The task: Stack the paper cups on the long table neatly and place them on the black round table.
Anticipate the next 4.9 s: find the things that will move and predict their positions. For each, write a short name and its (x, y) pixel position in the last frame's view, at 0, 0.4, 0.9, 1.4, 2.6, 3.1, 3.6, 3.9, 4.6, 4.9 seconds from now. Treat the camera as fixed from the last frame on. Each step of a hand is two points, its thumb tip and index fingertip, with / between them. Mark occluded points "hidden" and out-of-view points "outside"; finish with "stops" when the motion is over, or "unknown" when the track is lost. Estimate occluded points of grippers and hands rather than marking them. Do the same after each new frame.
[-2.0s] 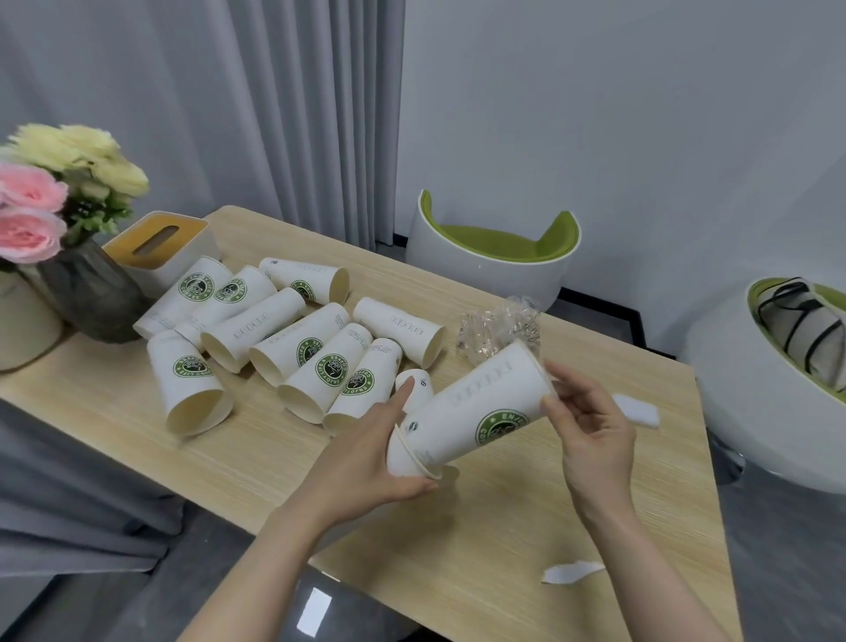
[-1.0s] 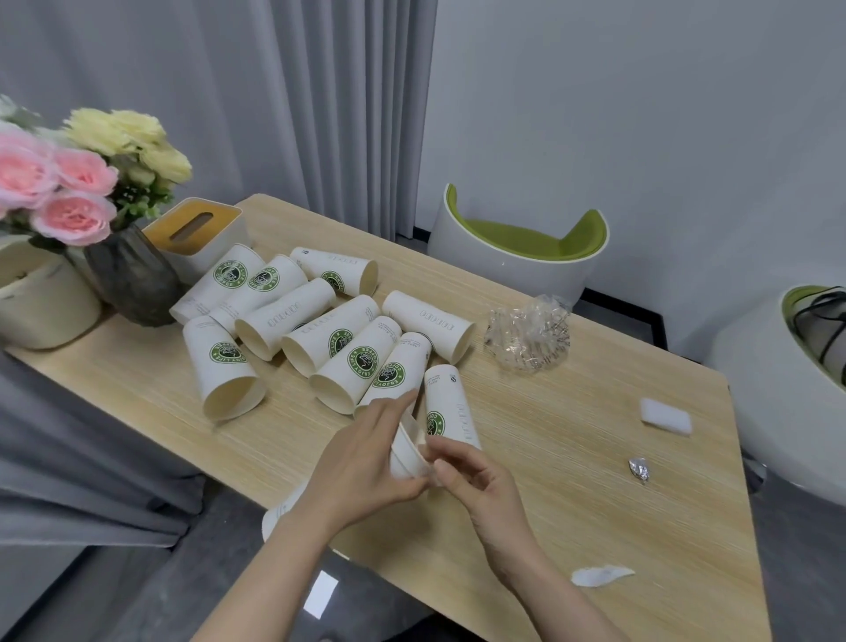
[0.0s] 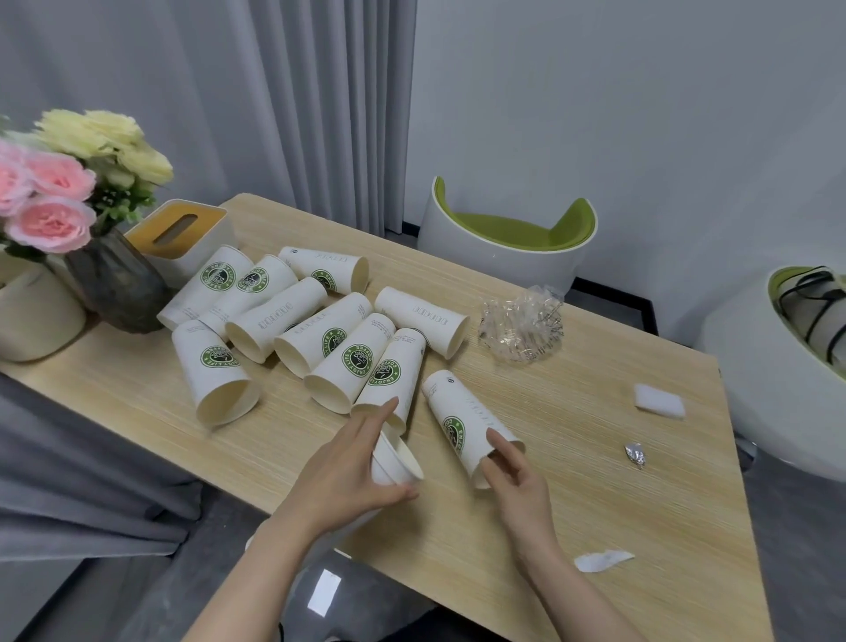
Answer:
stack of white paper cups: (389, 463) (413, 456) (408, 443) (414, 452) (336, 471) (308, 439) (322, 439) (315, 413) (306, 384) (303, 373)
white paper cup with green logo: (467, 425) (496, 408) (513, 390) (466, 413) (248, 493) hidden hidden hidden hidden hidden
white paper cup with green logo: (393, 376) (393, 376) (393, 376) (393, 376) (393, 376) (393, 376) (386, 394) (396, 384) (400, 353) (403, 346)
left hand: (421, 489)/(397, 390) (443, 484)/(422, 385) (440, 469)/(413, 368) (450, 478)/(424, 369) (370, 501)/(359, 394) (347, 458)/(306, 372) (359, 459)/(317, 372) (349, 440)/(318, 349) (334, 415)/(324, 323) (328, 400)/(322, 310)
right hand: (481, 460)/(487, 428) (526, 436)/(531, 402) (566, 393)/(575, 360) (495, 410)/(500, 372) (348, 472)/(335, 432) (374, 448)/(365, 418) (390, 452)/(390, 396) (400, 417)/(407, 360) (405, 378)/(407, 371) (426, 344)/(426, 341)

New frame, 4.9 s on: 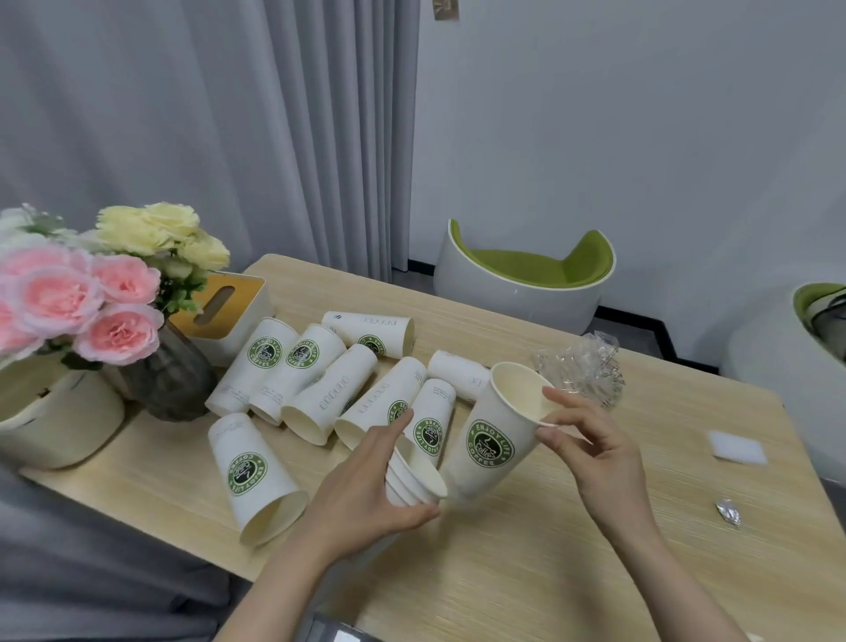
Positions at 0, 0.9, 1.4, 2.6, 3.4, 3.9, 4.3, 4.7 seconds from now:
stack of white paper cups: (408, 479) (269, 504) outside outside (117, 481) (249, 473) (326, 484) (336, 465)
white paper cup with green logo: (498, 430) (310, 453) hidden hidden hidden hidden hidden hidden
white paper cup with green logo: (254, 477) (254, 477) (145, 529) (192, 505) (306, 416) (410, 397) (418, 420) (392, 423)
left hand: (442, 510)/(416, 402) (311, 519)/(273, 412) (16, 569)/outside (24, 551)/outside (151, 514)/(114, 404) (280, 507)/(259, 396) (361, 512)/(338, 405) (371, 492)/(344, 388)
right hand: (536, 434)/(541, 432) (344, 460)/(331, 460) (128, 621)/(105, 547) (147, 478)/(121, 467) (312, 389)/(294, 345) (443, 368)/(432, 334) (439, 400)/(431, 369) (405, 432)/(388, 411)

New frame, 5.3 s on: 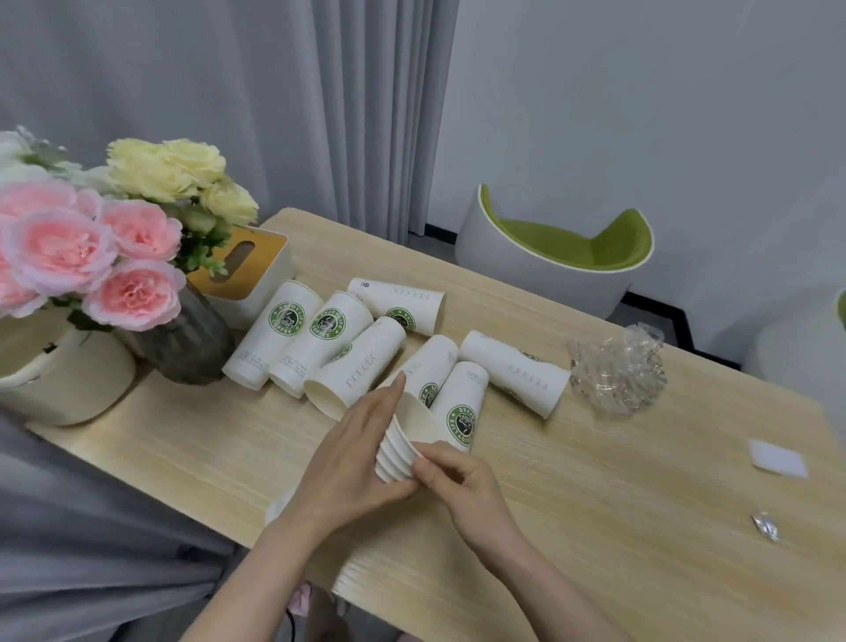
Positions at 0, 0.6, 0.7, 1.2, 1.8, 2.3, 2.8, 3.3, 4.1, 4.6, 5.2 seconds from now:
stack of white paper cups: (394, 455) (413, 444) (414, 442) (414, 433) (440, 448) (428, 467) (424, 475) (409, 457) (374, 450) (380, 451) (386, 456)
white paper cup with green logo: (516, 372) (516, 372) (515, 371) (526, 374) (555, 377) (496, 412) (447, 440) (423, 432) hidden hidden hidden
left hand: (424, 478)/(402, 372) (440, 480)/(416, 369) (441, 476)/(418, 367) (437, 470)/(420, 361) (464, 480)/(446, 369) (457, 491)/(433, 380) (459, 502)/(433, 386) (444, 481)/(410, 377) (409, 481)/(360, 372) (411, 481)/(364, 376) (417, 487)/(374, 378)
right hand: (410, 466)/(396, 447) (545, 399)/(551, 374) (541, 403)/(545, 379) (558, 404)/(559, 377) (608, 391)/(635, 350) (548, 421)/(548, 374) (462, 467)/(460, 413) (444, 460)/(439, 419) (444, 506)/(446, 446) (480, 458)/(494, 396) (485, 459)/(469, 430)

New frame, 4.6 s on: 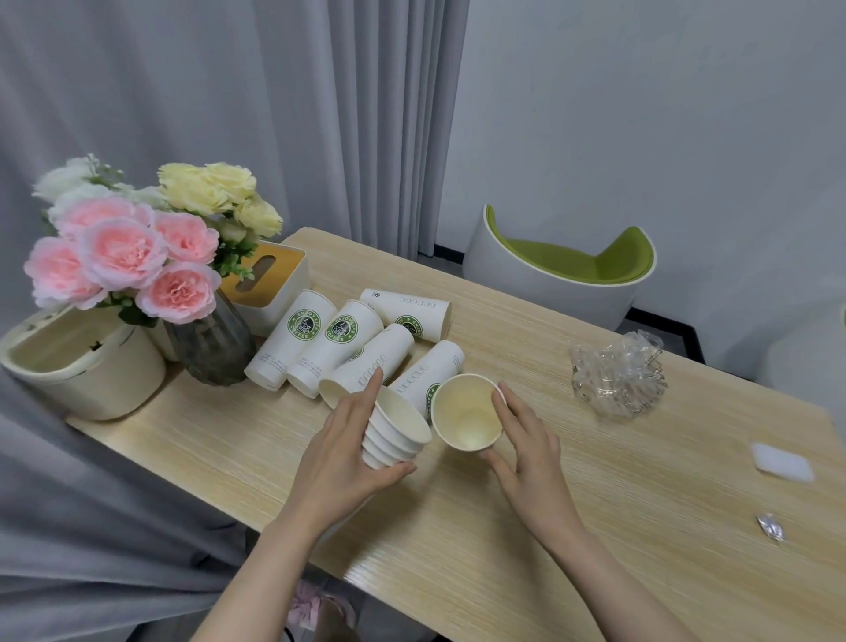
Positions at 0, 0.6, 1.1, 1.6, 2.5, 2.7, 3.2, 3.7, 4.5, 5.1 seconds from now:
stack of white paper cups: (389, 434) (394, 438) (397, 441) (399, 439) (395, 445) (399, 440) (392, 437) (374, 427) (328, 425) (341, 424)
white paper cup with green logo: (468, 412) (470, 411) (477, 410) (476, 361) (432, 391) (417, 405) (400, 409) (374, 400) hidden hidden
white paper cup with green logo: (426, 379) (426, 379) (426, 379) (426, 379) (426, 379) (426, 379) (426, 379) (426, 379) (417, 383) (409, 389)
left hand: (417, 463)/(375, 366) (422, 468)/(384, 368) (422, 470)/(388, 372) (425, 472)/(389, 370) (427, 469)/(385, 367) (430, 466)/(387, 362) (431, 459)/(376, 356) (408, 447)/(374, 359) (359, 448)/(319, 363) (372, 450)/(335, 362)
right hand: (482, 447)/(493, 387) (487, 448)/(471, 419) (502, 424)/(488, 414) (523, 382)/(516, 373) (481, 413)/(476, 398) (449, 435)/(442, 418) (420, 454)/(407, 423) (403, 448)/(388, 418) (390, 456)/(386, 407) (419, 441)/(427, 369)

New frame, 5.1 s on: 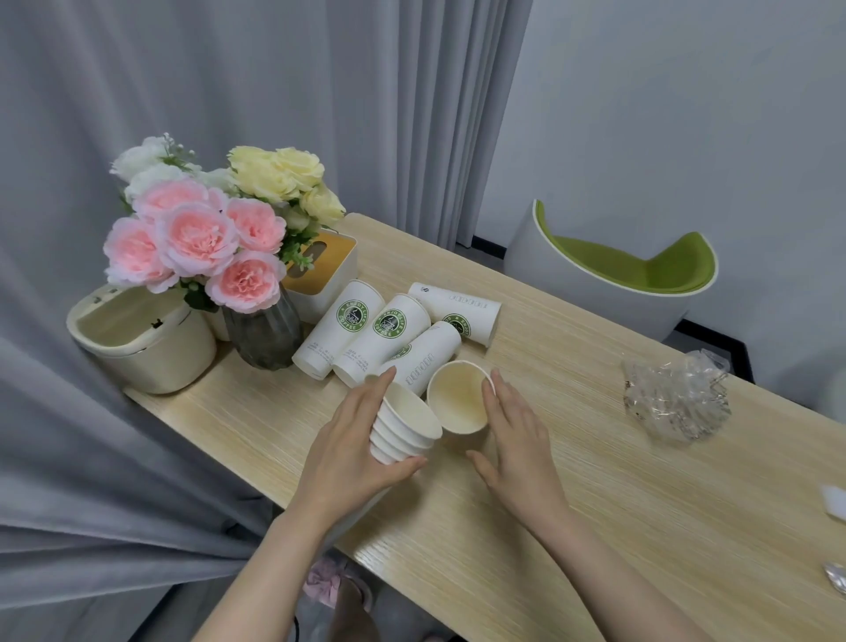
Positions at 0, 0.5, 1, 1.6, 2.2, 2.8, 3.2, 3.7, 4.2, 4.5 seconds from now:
stack of white paper cups: (398, 430) (419, 437) (423, 434) (423, 436) (422, 438) (433, 430) (421, 413) (391, 386) (387, 361) (392, 348)
white paper cup with green logo: (461, 396) (492, 393) (510, 394) (525, 358) (506, 379) (463, 404) (441, 393) hidden hidden hidden
left hand: (428, 459)/(395, 365) (449, 468)/(414, 369) (453, 467)/(421, 368) (454, 471)/(421, 367) (456, 463)/(413, 357) (467, 460)/(428, 348) (462, 446)/(406, 328) (424, 414)/(383, 319) (416, 391)/(379, 297) (419, 378)/(389, 289)
right hand: (468, 451)/(483, 378) (500, 429)/(497, 395) (519, 441)/(499, 416) (562, 401)/(538, 379) (572, 386)/(561, 366) (486, 433)/(463, 414) (459, 423)/(434, 404) (439, 398)/(424, 365) (476, 340)/(481, 313) (477, 337)/(480, 314)

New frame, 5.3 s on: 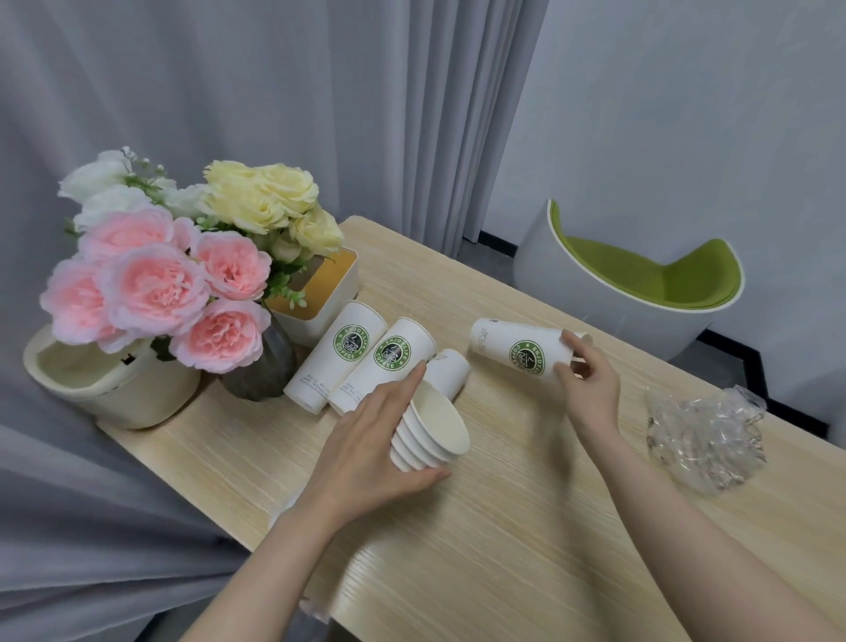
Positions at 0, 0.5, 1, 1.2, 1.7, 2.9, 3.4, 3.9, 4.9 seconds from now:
stack of white paper cups: (422, 434) (427, 482) (425, 512) (423, 518) (418, 508) (331, 489) (361, 490) (367, 494) (376, 491)
white paper cup with green logo: (527, 349) (544, 397) (508, 449) (480, 467) (436, 486) hidden hidden hidden hidden
white paper cup with green logo: (443, 375) (443, 375) (443, 375) (443, 375) (443, 375) (424, 403) (438, 413) (460, 409) (483, 387)
left hand: (451, 473)/(422, 359) (464, 519)/(427, 399) (467, 540)/(425, 417) (466, 548)/(425, 427) (464, 538)/(411, 417) (367, 514)/(315, 414) (393, 521)/(343, 417) (404, 526)/(353, 420) (411, 523)/(361, 414)
right hand: (559, 367)/(559, 333) (609, 394)/(625, 355) (578, 432)/(582, 389) (532, 455)/(531, 407) (443, 508)/(438, 460) (394, 483)/(400, 419) (444, 460)/(460, 397) (463, 459)/(468, 410) (549, 403)/(555, 390)

